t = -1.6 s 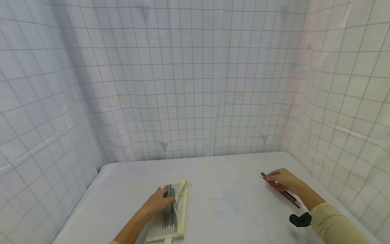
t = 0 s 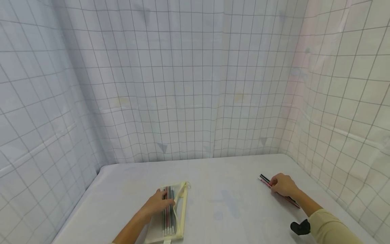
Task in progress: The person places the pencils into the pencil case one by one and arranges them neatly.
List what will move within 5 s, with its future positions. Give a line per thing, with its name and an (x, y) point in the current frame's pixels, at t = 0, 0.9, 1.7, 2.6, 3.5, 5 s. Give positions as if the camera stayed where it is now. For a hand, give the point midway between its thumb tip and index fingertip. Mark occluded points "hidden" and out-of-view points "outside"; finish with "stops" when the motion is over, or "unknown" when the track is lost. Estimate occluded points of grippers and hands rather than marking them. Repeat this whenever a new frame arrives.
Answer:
red pencil: (279, 192) (266, 189) (245, 192) (222, 200) (201, 209) (174, 208)
right hand: (264, 187) (254, 179) (235, 182) (212, 190) (191, 199) (169, 199)

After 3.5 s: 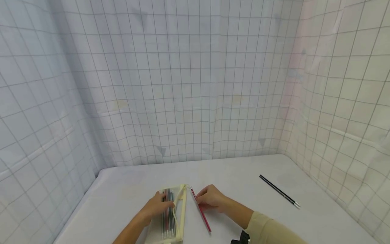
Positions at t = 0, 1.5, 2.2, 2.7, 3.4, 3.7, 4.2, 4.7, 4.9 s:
red pencil: (201, 211) (174, 211) hidden hidden hidden hidden hidden hidden hidden
right hand: (190, 201) (169, 202) (174, 197) (183, 193) (199, 189) (206, 187) (220, 186) (234, 183) (238, 182)

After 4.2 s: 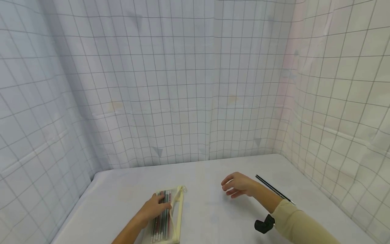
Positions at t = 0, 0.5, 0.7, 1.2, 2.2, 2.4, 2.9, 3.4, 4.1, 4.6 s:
black pencil: (275, 191) (275, 191) (275, 191) (275, 191) (275, 191) (275, 191) (273, 191) (271, 189) (260, 188) (247, 188)
right hand: (216, 186) (231, 183) (234, 182) (241, 180) (261, 184) (261, 185) (262, 186) (258, 184) (249, 181) (237, 183)

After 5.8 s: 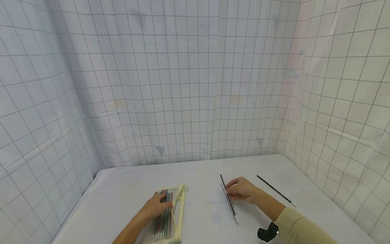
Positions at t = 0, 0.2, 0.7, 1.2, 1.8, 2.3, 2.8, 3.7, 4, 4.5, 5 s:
black pencil: (229, 198) (225, 200) (212, 203) (199, 209) (188, 212) (178, 214) (173, 213) hidden hidden hidden hidden
right hand: (220, 190) (216, 191) (204, 195) (191, 200) (179, 203) (170, 202) (168, 201) (175, 198) (179, 197) (189, 194) (197, 191)

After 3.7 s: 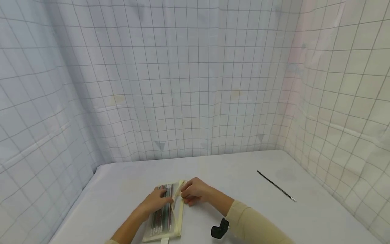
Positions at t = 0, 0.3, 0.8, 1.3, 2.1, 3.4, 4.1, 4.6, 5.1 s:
right hand: (175, 194) (180, 192) (189, 189) (197, 187) (208, 185) (238, 173) (255, 174) (263, 175) (265, 182)

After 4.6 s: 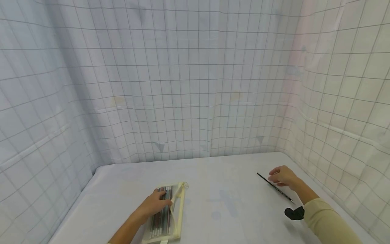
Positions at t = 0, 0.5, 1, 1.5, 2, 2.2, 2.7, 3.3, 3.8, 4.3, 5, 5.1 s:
dark green pencil: (276, 188) (276, 189) (274, 186) (264, 183) (254, 183) (251, 184) (242, 187) (230, 193) (219, 199) (210, 202) (192, 209) (190, 209)
right hand: (263, 177) (265, 184) (263, 180) (254, 178) (246, 178) (243, 179) (234, 182) (222, 186) (210, 192) (201, 195) (182, 202) (181, 202)

